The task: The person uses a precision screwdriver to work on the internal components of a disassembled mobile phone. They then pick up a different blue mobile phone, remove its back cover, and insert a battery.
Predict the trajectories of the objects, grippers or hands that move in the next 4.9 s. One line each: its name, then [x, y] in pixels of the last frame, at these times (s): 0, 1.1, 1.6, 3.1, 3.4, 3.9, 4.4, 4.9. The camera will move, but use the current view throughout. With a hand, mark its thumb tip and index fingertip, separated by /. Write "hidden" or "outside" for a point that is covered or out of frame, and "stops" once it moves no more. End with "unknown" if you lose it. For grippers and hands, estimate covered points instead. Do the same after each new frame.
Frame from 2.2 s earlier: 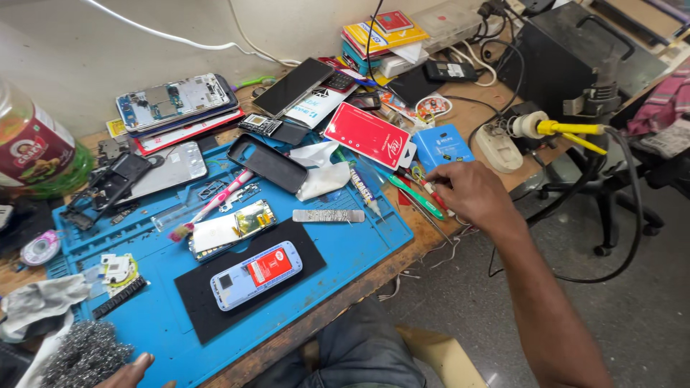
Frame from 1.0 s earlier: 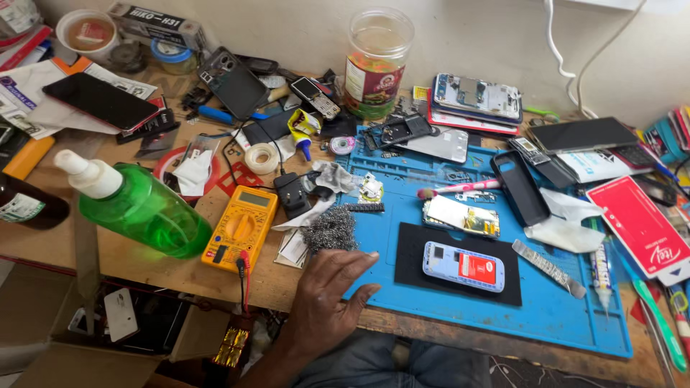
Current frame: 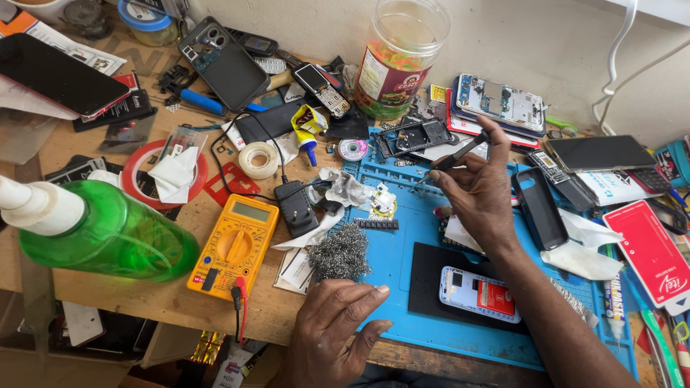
black and silver precision screwdriver: [457, 155] [512, 264] [511, 262] [468, 249] [475, 252] [479, 251] [498, 224] [517, 197]
light blue phone with red battery: [480, 295] [480, 295] [480, 295] [467, 288] [465, 289] [464, 288] [462, 289] [482, 292]
left hand: [387, 324]/[384, 290] [437, 307]/[439, 238] [438, 305]/[440, 238] stops
right hand: [436, 173]/[479, 118] [483, 269]/[547, 240] [483, 269]/[549, 240] [459, 265]/[480, 221] [452, 256]/[472, 219] [457, 252]/[477, 210] [453, 262]/[453, 220] [498, 205]/[540, 167]

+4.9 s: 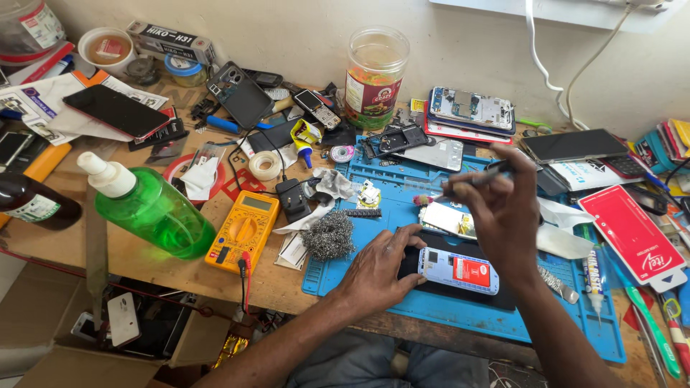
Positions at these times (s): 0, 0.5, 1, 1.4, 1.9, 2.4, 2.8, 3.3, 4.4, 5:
black and silver precision screwdriver: [477, 179] [425, 158] [435, 160] [490, 266] [480, 273] [473, 274] [456, 271] [445, 266] hidden hidden
left hand: [423, 282]/[419, 227] [425, 283]/[420, 229] [424, 282]/[422, 228] [420, 281]/[422, 234] [421, 282]/[421, 236] [422, 282]/[423, 236] [421, 283]/[432, 252] [424, 282]/[431, 250] [416, 282]/[430, 251] [415, 283]/[426, 257]
right hand: [462, 188]/[492, 151] [414, 168]/[429, 130] [423, 165]/[446, 128] [473, 266]/[517, 239] [464, 276]/[505, 252] [458, 279]/[491, 254] [446, 280]/[465, 249] [439, 276]/[450, 240] [426, 269]/[419, 234] [421, 278]/[419, 242]

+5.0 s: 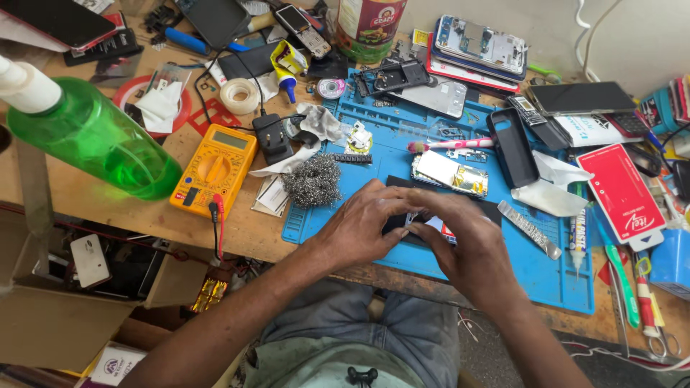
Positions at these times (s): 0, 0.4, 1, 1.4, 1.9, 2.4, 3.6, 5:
black and silver precision screwdriver: hidden hidden [435, 101] [430, 102] [474, 136] [518, 255] [515, 251] [510, 254]
left hand: [402, 236]/[416, 210] [401, 233]/[414, 209] [397, 233]/[402, 199] [400, 237]/[404, 201] [401, 240]/[407, 195] [413, 241]/[434, 218] [411, 239]/[431, 215] [404, 244]/[453, 237]
right hand: [412, 231]/[414, 194] [415, 220]/[427, 187] [418, 107]/[446, 60] [413, 114]/[439, 67] [471, 137]/[522, 92] [509, 251]/[561, 242] [514, 252]/[558, 239] [506, 252]/[550, 241]

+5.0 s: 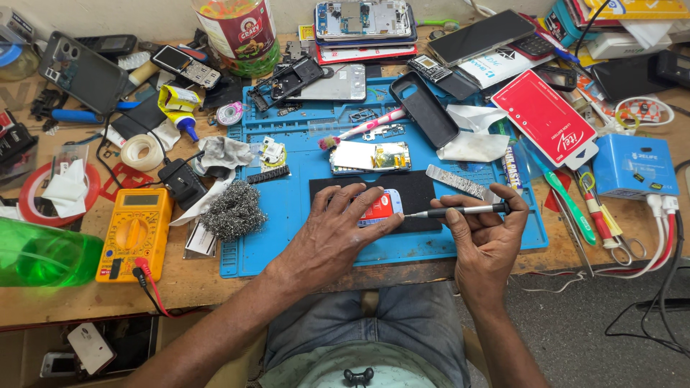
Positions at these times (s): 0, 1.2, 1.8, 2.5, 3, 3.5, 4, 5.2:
black and silver precision screwdriver: [457, 211] [458, 219] [438, 215] [430, 213] [424, 197] [426, 202] [425, 201] [457, 124]
right hand: [453, 210]/[489, 187] [452, 219]/[491, 195] [423, 220]/[451, 190] [410, 215]/[439, 184] [411, 205]/[430, 164] [415, 211]/[427, 174] [412, 216]/[427, 178] [423, 144]/[467, 89]

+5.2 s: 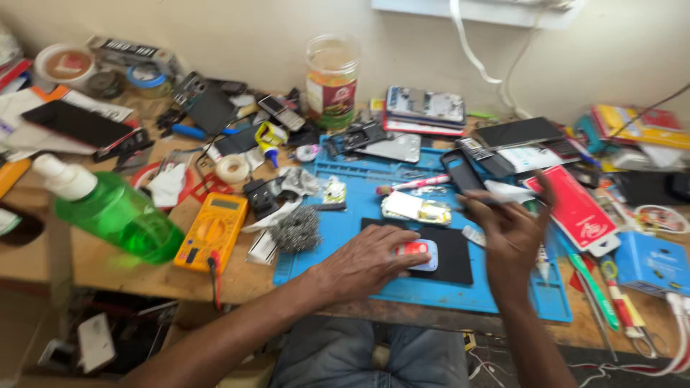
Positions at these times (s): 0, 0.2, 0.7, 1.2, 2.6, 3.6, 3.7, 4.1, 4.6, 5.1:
black and silver precision screwdriver: [494, 197] [420, 154] [398, 155] [469, 182] [479, 255] [457, 234] [458, 234] [453, 230] [456, 230] [447, 228]
left hand: [402, 276]/[429, 256] [392, 293]/[413, 262] [392, 304]/[408, 267] [402, 281]/[410, 240] [402, 283]/[408, 250] stops
right hand: [462, 208]/[505, 170] [408, 162]/[433, 122] [388, 166]/[403, 128] [452, 188]/[492, 154] [461, 258]/[507, 236] [440, 241]/[462, 205] [438, 240]/[465, 203] [437, 237]/[455, 201] [436, 235]/[458, 198] [432, 235]/[445, 197]

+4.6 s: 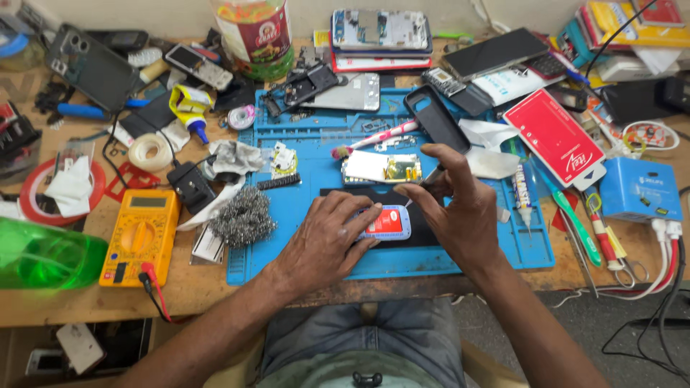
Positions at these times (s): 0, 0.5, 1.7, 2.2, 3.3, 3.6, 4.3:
black and silver precision screwdriver: [428, 182] [418, 182] [418, 183] [428, 175] [407, 126] [321, 95] [316, 100]
left hand: [374, 244]/[378, 208] [373, 242]/[377, 206] [373, 240]/[376, 205] [373, 238]/[378, 200] [349, 242]/[349, 200] [355, 251]/[354, 203] [356, 255]/[356, 206]
right hand: [407, 190]/[427, 145] [403, 191]/[412, 147] [398, 188]/[417, 143] [421, 178]/[460, 125] [397, 134]/[432, 90] [312, 106]/[317, 60] [307, 114]/[311, 71]

